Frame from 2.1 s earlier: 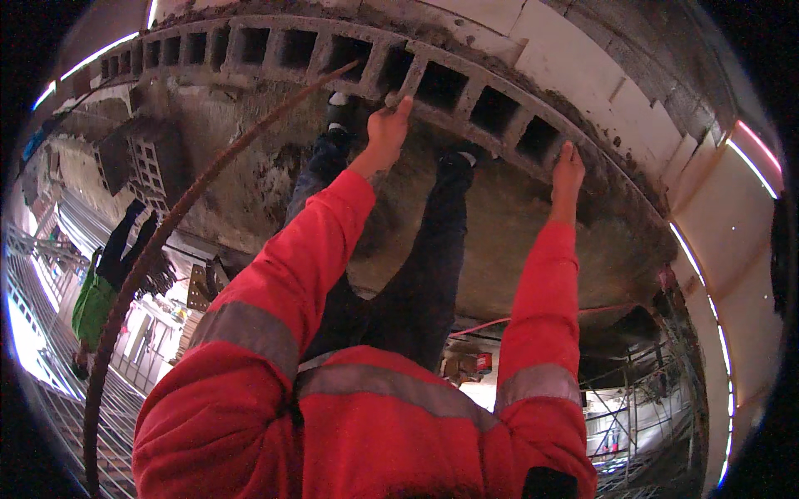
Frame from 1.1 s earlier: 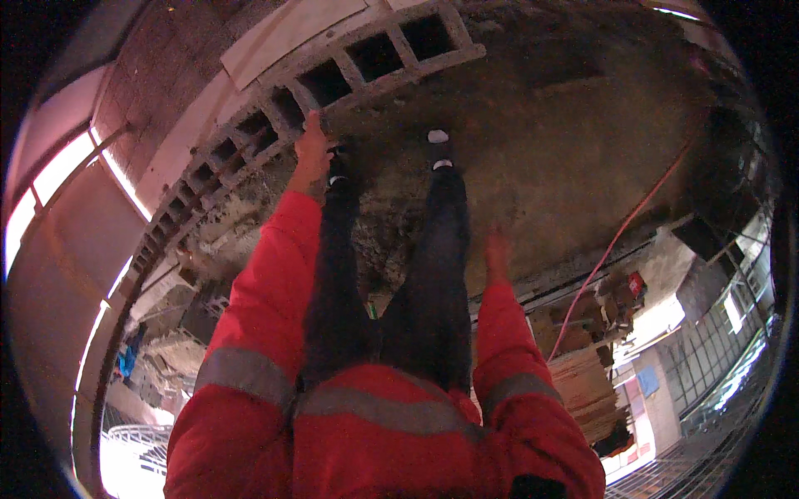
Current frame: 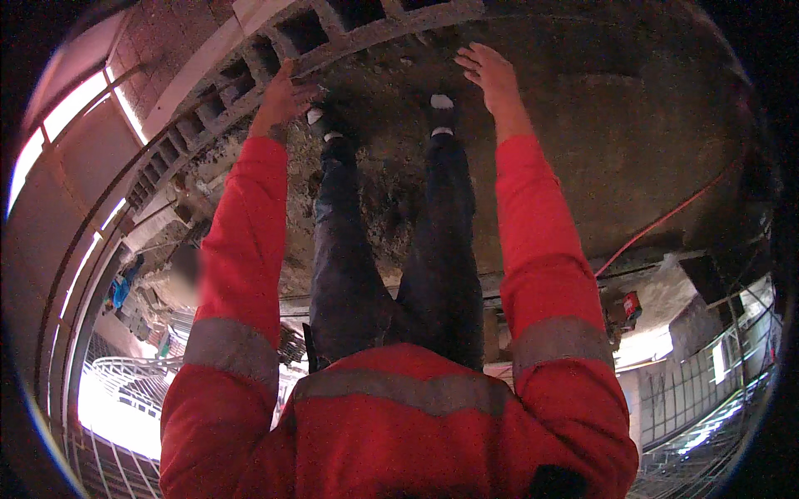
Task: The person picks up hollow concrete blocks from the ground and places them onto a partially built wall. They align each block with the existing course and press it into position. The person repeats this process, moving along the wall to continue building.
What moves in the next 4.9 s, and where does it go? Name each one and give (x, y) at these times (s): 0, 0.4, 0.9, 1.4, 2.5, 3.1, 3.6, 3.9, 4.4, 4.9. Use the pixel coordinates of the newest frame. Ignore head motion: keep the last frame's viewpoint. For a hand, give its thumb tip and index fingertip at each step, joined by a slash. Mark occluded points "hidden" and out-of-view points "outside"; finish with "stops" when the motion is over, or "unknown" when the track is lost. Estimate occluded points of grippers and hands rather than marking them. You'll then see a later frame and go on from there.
hollow grey concrete block: (224, 247) (224, 247) (224, 247) (224, 247) (224, 247) (224, 247) (230, 240) (226, 243) (212, 208) (214, 206)
left hand: (294, 65)/(306, 64) (299, 179)/(290, 186) (304, 275)/(311, 280) (260, 284)/(272, 283) (233, 306)/(242, 304) (237, 265)/(244, 271) (241, 256)/(247, 259) (240, 260)/(246, 263) (220, 229)/(223, 230) (217, 233)/(228, 222)
right hand: (481, 48)/(471, 46) (516, 117)/(517, 113) (500, 103)/(504, 100) (197, 178)/(205, 162) (163, 285)/(165, 278) (209, 237)/(205, 225) (216, 226)/(215, 217) (210, 228)/(210, 219) (206, 191)/(206, 182) (194, 179)/(212, 169)

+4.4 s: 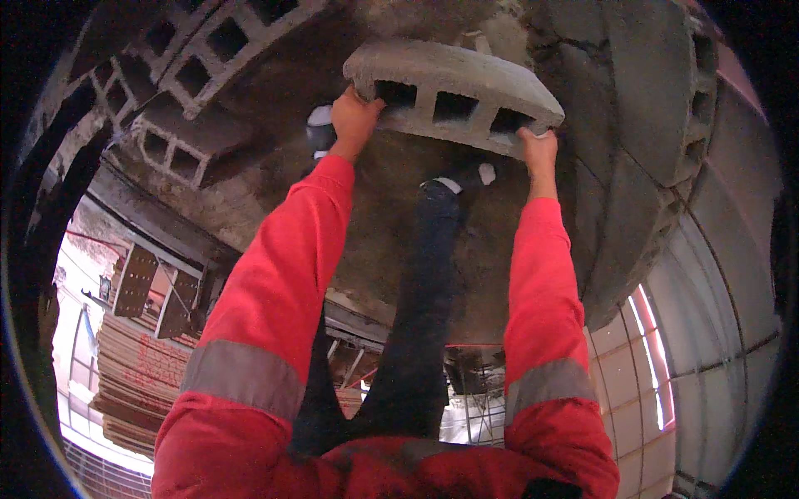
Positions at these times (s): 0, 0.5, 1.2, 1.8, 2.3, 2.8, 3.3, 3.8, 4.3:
hollow grey concrete block: (454, 100) (457, 101) (444, 140) (442, 128) (474, 189) (578, 445) (551, 449) (543, 440) (562, 439)
left hand: (379, 103)/(360, 95) (340, 73)/(362, 88) (351, 89)/(357, 95) (366, 121)/(356, 117) (388, 165)/(375, 144) (607, 460)/(620, 451) (584, 432)/(591, 424) (570, 425)/(575, 418) (577, 435)/(579, 431)
right hand: (520, 129)/(531, 127) (562, 131)/(536, 132) (541, 139)/(524, 146) (491, 144)/(498, 145) (513, 223)/(514, 216) (543, 438)/(537, 431) (506, 461)/(504, 456) (512, 453)/(509, 448) (541, 442)/(537, 438)

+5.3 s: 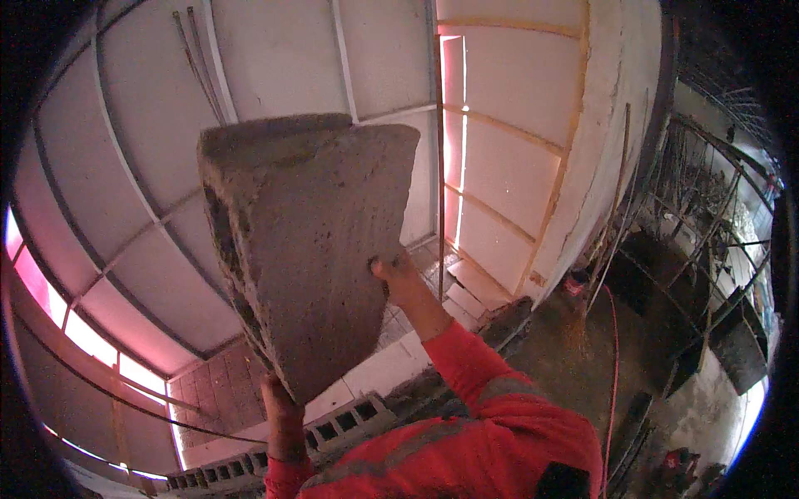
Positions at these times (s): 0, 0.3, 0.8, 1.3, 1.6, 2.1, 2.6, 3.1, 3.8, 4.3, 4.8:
hollow grey concrete block: (312, 243) (308, 119) (329, 94) (375, 210) (368, 242) (412, 326) (434, 359) (438, 375) (426, 378) (420, 375) (418, 377)
left hand: (269, 367)/(283, 349) (199, 274)/(221, 254) (178, 74)/(187, 64) (253, 268)/(258, 266) (267, 305)/(272, 298) (363, 362)/(358, 374) (396, 388)/(382, 390) (405, 396)/(395, 398) (400, 398)/(388, 400) stops
right hand: (370, 264)/(370, 236) (368, 124)/(357, 116) (416, 83)/(378, 68) (432, 240)/(401, 233) (428, 280)/(413, 276) (474, 325)/(449, 318) (454, 347)/(442, 350) (464, 349)/(458, 355) (462, 346)/(459, 352) unknown

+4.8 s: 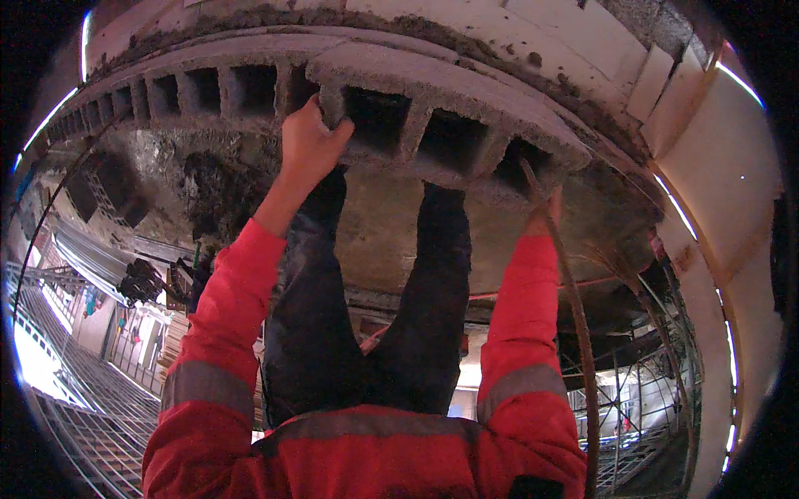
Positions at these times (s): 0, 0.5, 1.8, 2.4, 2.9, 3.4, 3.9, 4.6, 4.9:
left hand: (347, 121)/(331, 99) (351, 115)/(333, 100) (349, 113)/(326, 104) (352, 102)/(326, 98) (356, 107)/(332, 103) (352, 105)/(328, 99) stops

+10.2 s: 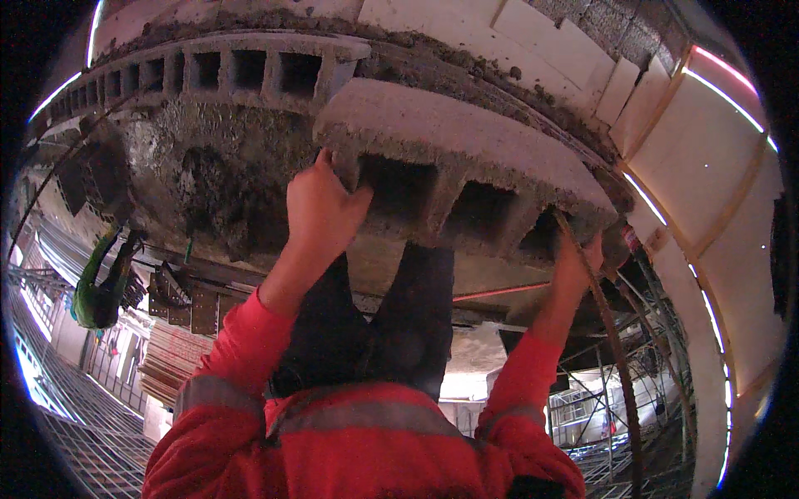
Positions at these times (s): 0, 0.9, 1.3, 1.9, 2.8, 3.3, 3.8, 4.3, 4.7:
hollow grey concrete block: (472, 181) (464, 193) (464, 188) (460, 145) (458, 125) (457, 116) (458, 118) (471, 118) (472, 119)
left hand: (362, 187)/(331, 153) (382, 233)/(371, 214) (385, 220)/(373, 201) (378, 146)/(355, 122) (378, 113)/(360, 98) (380, 102)/(362, 92) (383, 101)/(364, 91) (396, 102)/(388, 99) (399, 100)/(393, 98)
right hand: (566, 225)/(589, 213) (563, 214)/(586, 196) (564, 210)/(583, 194) (542, 185)/(559, 177) (526, 168)/(542, 163) (519, 153)/(533, 148) (514, 154)/(526, 148) (521, 158)/(525, 150) (528, 168)/(534, 156)

